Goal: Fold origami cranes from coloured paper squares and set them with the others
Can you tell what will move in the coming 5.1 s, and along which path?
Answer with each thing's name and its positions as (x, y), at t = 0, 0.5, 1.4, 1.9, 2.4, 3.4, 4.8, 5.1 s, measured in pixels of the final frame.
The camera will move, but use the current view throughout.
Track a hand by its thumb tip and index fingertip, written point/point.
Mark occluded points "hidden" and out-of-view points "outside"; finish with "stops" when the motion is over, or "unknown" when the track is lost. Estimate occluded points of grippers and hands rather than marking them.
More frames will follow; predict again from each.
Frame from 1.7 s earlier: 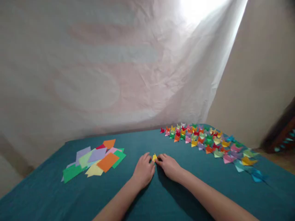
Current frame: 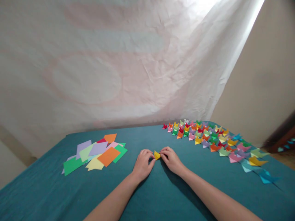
yellow origami crane: (157, 156) (157, 156) (157, 159) (157, 159) (157, 159) stops
right hand: (161, 154)/(159, 156) (161, 156)/(160, 158) (159, 160)/(158, 160) (158, 162)/(157, 159) (157, 165)/(155, 158) (158, 160)/(157, 161) stops

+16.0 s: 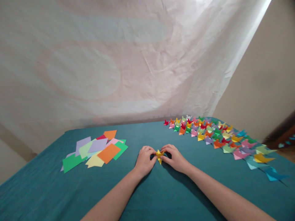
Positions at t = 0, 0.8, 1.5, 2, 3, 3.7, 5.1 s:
yellow origami crane: (159, 157) (160, 156) (159, 157) (160, 156) (164, 148) (187, 134) (187, 134)
left hand: (157, 157)/(158, 156) (158, 158)/(158, 155) (153, 156)/(156, 148) (157, 159)/(157, 149) stops
right hand: (161, 158)/(161, 154) (162, 161)/(158, 153) (164, 156)/(160, 150) (162, 160)/(159, 149) (169, 147)/(167, 149) (192, 136)/(190, 136) (188, 136)/(188, 138)

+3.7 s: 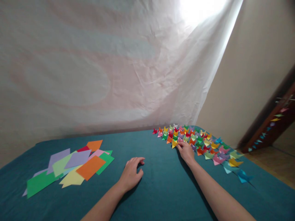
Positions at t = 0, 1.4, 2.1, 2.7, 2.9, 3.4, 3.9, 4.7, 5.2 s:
orange paper square: (91, 168) (91, 168) (91, 168) (91, 168) (91, 168) (87, 175) (87, 175) (78, 199) (77, 196)
lavender paper square: (78, 159) (78, 159) (78, 159) (78, 159) (78, 159) (78, 159) (78, 159) (74, 174) (78, 172)
left hand: (140, 171)/(145, 160) (140, 171)/(146, 162) (136, 167)/(143, 161) (112, 163)/(111, 157) (106, 168)/(105, 161) (100, 179)/(100, 170) (98, 171)/(97, 161) (88, 188)/(88, 173) (66, 166)/(63, 161)
right hand: (178, 145)/(177, 145) (175, 146)/(175, 147) (143, 189)/(135, 182) (142, 192)/(134, 183) (143, 193)/(133, 185) (142, 195)/(131, 188) stops

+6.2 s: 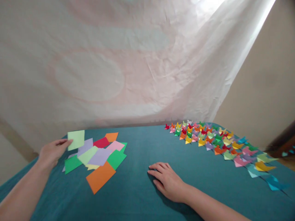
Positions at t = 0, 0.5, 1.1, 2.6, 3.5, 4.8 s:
light green paper square: (76, 139) (106, 147) (156, 159) (157, 156) stops
right hand: (156, 181)/(148, 174) (165, 166)/(160, 153) (165, 162)/(162, 163) (164, 160)/(165, 163) (166, 164)/(163, 160) (165, 163)/(161, 161)

